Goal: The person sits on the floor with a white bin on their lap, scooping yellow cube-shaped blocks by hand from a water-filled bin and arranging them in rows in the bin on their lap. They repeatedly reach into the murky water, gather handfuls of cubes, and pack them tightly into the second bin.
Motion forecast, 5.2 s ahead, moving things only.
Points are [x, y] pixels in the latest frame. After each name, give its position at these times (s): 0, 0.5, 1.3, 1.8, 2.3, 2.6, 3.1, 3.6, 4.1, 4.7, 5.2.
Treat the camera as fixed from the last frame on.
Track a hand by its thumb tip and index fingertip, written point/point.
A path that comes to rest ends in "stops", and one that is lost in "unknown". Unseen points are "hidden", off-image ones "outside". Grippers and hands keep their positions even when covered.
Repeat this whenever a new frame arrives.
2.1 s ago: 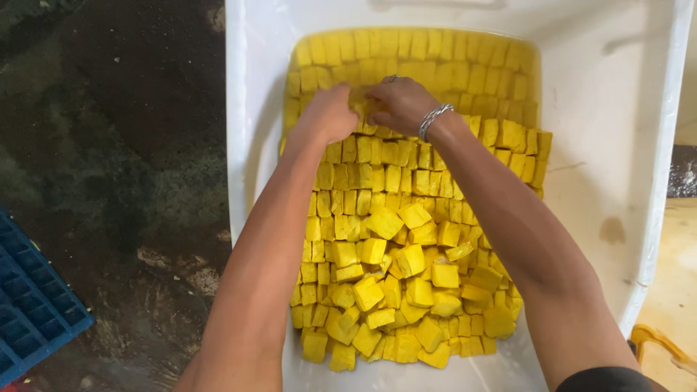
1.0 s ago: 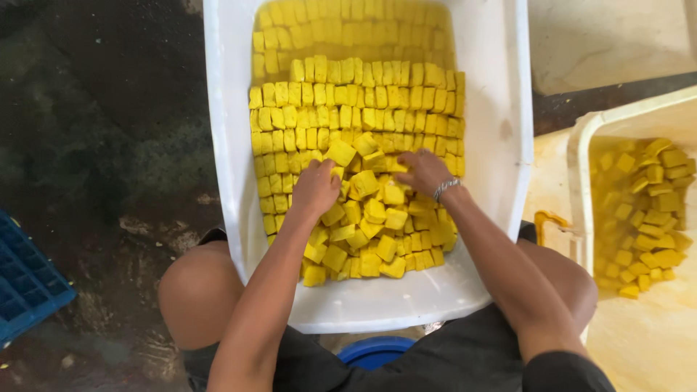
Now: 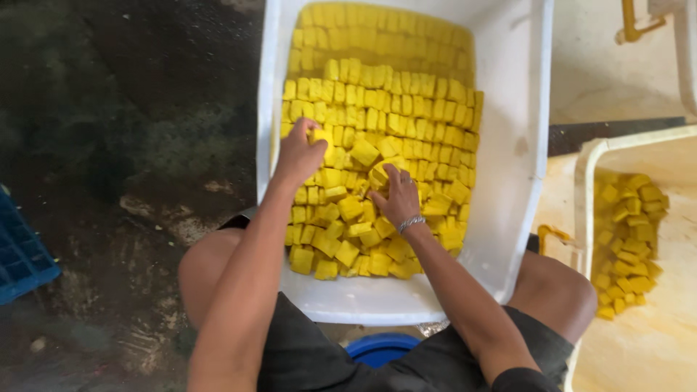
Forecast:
bunch of yellow tofu cubes: [387, 172] [392, 145] [403, 119] [377, 122] [348, 103] [331, 92] [303, 72] stops
yellow tofu cube: [320, 138] [335, 175] [329, 171] [349, 162] [383, 144] [380, 145] [336, 107] hidden hidden hidden hidden
bunch of yellow tofu cubes: hidden hidden hidden hidden hidden hidden hidden [395, 165] [365, 150] [346, 194] [410, 133]
left hand: [322, 146]/[318, 132] [328, 181]/[331, 164] [334, 177]/[323, 164] [337, 128]/[353, 134] [394, 146]/[392, 127] [391, 138]/[391, 118] [315, 85]/[332, 83] [293, 121]/[253, 89] [290, 122]/[246, 94] [295, 123]/[256, 94] [287, 120]/[258, 115]
right hand: [376, 186]/[389, 163] [386, 159]/[402, 135] [387, 137]/[411, 109] [358, 145]/[387, 111] [332, 81]/[311, 66] [309, 77]/[307, 63] [349, 90]/[345, 63] [395, 176]/[392, 161] [367, 166]/[372, 149] [341, 216]/[349, 186] [402, 152]/[419, 120]

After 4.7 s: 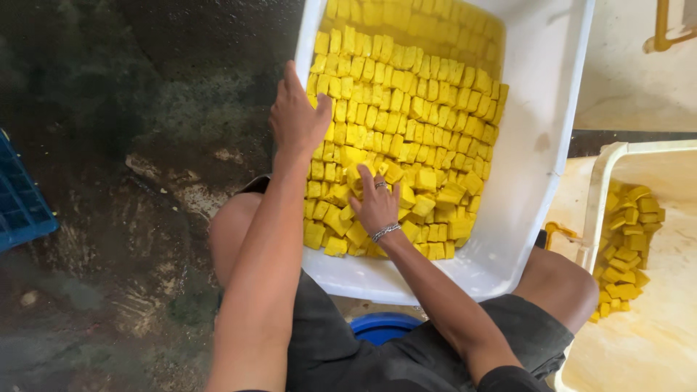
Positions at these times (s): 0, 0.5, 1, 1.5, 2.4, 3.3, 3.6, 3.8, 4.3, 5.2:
bunch of yellow tofu cubes: [359, 174] [437, 115] [478, 69] [477, 63] hidden hidden hidden hidden hidden [498, 68]
bunch of yellow tofu cubes: hidden hidden hidden hidden [410, 181] [412, 196] [453, 180] [434, 190] [450, 190] [425, 199]
bunch of yellow tofu cubes: hidden hidden hidden hidden hidden [390, 176] [401, 185] [403, 184] [397, 175] [400, 227]
left hand: [321, 95]/[286, 61] [314, 91]/[285, 82] [302, 94]/[271, 89] [293, 94]/[264, 88] [372, 186]/[371, 178] [392, 175]/[381, 178] [407, 193]/[389, 187] [411, 200]/[394, 186] [402, 177]/[391, 155] [422, 258]/[416, 230]
right hand: [352, 196]/[364, 167] [420, 139]/[439, 109] [480, 86]/[466, 70] [471, 80]/[472, 64] [412, 193]/[411, 176] [413, 214]/[415, 193] [445, 198]/[456, 177] [438, 207]/[441, 188] [439, 208]/[450, 191] [422, 223]/[429, 191]

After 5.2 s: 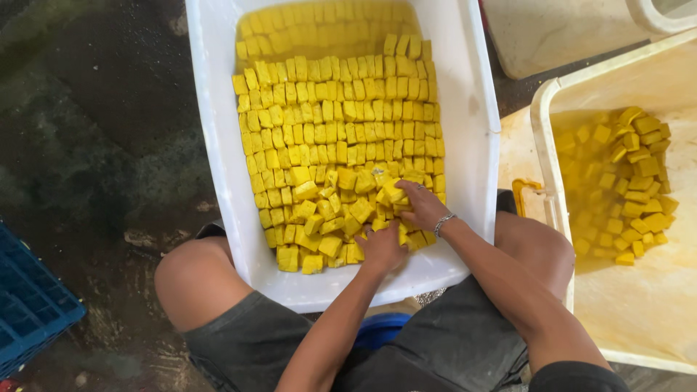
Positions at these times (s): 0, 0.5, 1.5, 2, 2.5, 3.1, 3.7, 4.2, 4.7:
bunch of yellow tofu cubes: [394, 192] [397, 43] [368, 56] [359, 59] [347, 66] [384, 43] stops
bunch of yellow tofu cubes: [378, 225] [410, 223] [356, 49] [345, 65] [332, 62] [332, 50] hidden hidden hidden
bunch of yellow tofu cubes: hidden hidden hidden hidden hidden hidden [417, 202] [387, 195] [389, 187]
left hand: [409, 249]/[397, 224] [412, 231]/[405, 214] [356, 62]/[342, 45] [346, 67]/[336, 54] [326, 68]/[328, 54] [325, 94]/[319, 79] [373, 247]/[372, 241] [363, 249]/[364, 236] [368, 218]/[363, 199]
right hand: [401, 215]/[396, 183] [392, 75]/[408, 36] [376, 68]/[373, 58] [355, 66]/[349, 58] [345, 79]/[342, 64] [405, 165]/[400, 161] [419, 212]/[434, 189] [384, 208]/[389, 192] [384, 201]/[392, 175]

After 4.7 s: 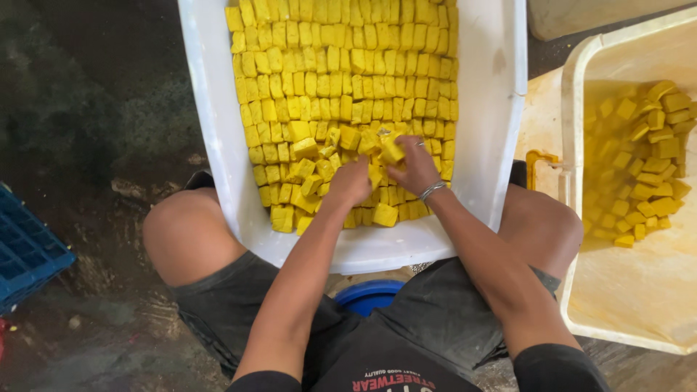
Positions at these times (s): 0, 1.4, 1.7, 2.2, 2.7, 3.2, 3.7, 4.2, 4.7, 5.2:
bunch of yellow tofu cubes: [392, 149] outside outside outside outside hidden hidden hidden hidden hidden
yellow tofu cube: [374, 174] outside outside outside outside outside outside outside hidden hidden
bunch of yellow tofu cubes: hidden hidden hidden hidden hidden [380, 174] [375, 140] [371, 139] outside outside
left hand: [368, 181]/[364, 161] outside outside [285, 2]/outside outside [246, 132]/[210, 84] [251, 140]/[228, 107] [244, 102]/[208, 62] [240, 59]/[187, 23] [241, 59]/[199, 32]
right hand: [386, 165]/[397, 137] outside [313, 6]/outside [294, 5]/outside outside [383, 181]/[379, 173] [382, 178]/[383, 167] [384, 152]/[366, 143] [293, 9]/outside [253, 2]/outside

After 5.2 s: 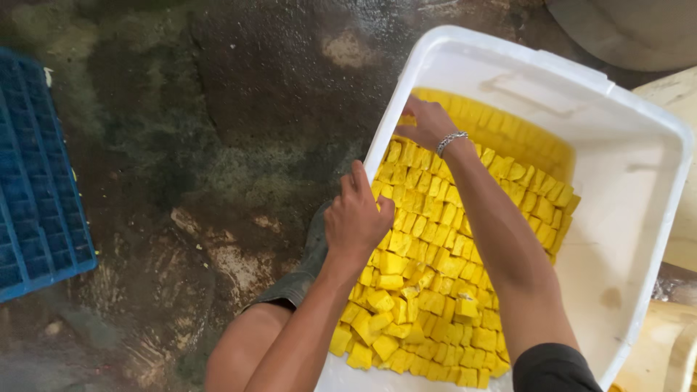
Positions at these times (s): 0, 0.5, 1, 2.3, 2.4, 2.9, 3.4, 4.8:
bunch of yellow tofu cubes: [406, 121] [399, 135] hidden hidden hidden hidden hidden hidden
yellow tofu cube: hidden hidden hidden [390, 344] [406, 335] [412, 323] hidden hidden
bunch of yellow tofu cubes: hidden hidden hidden [435, 314] [460, 319] [432, 330] [423, 313] [419, 256]
left hand: [378, 198]/[352, 162] [375, 195]/[349, 162] [387, 230]/[387, 205] [399, 339]/[395, 337] [408, 328]/[412, 329] [420, 298]/[425, 316] [386, 276]/[376, 264] [393, 292]/[395, 273]
right hand: [391, 134]/[397, 115] [394, 142]/[405, 132] [471, 292]/[481, 275] [425, 322]/[434, 303] [446, 328]/[457, 310] [412, 345]/[425, 326] [407, 328]/[419, 306] [404, 255]/[428, 237]

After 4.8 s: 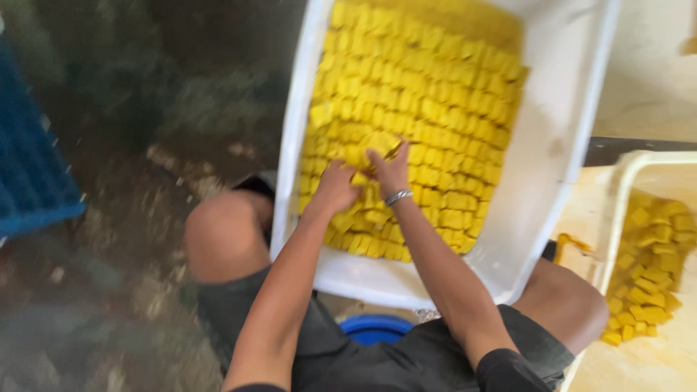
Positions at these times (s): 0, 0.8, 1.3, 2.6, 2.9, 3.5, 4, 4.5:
bunch of yellow tofu cubes: [381, 147] [488, 50] [487, 51] [512, 45] [512, 45] hidden hidden hidden
yellow tofu cube: [356, 177] [400, 120] [489, 30] [488, 38] [481, 29] hidden hidden hidden
yellow tofu cube: hidden hidden hidden hidden hidden [347, 192] [359, 180] [345, 177]
bunch of yellow tofu cubes: hidden hidden hidden hidden hidden [375, 189] [387, 194] [379, 211]
left hand: [361, 185]/[362, 168] [406, 131]/[401, 110] [484, 37]/[491, 12] [477, 39]/[491, 11] [400, 52]/[406, 32] [339, 192]/[338, 181] [366, 188]/[353, 174] [347, 176]/[331, 171]
right hand: [368, 148]/[391, 132] [502, 55]/[486, 43] [490, 60]/[485, 51] [531, 41]/[523, 37] [469, 108]/[466, 107] [369, 193]/[381, 181] [377, 212]/[386, 199] [385, 221]/[392, 209]

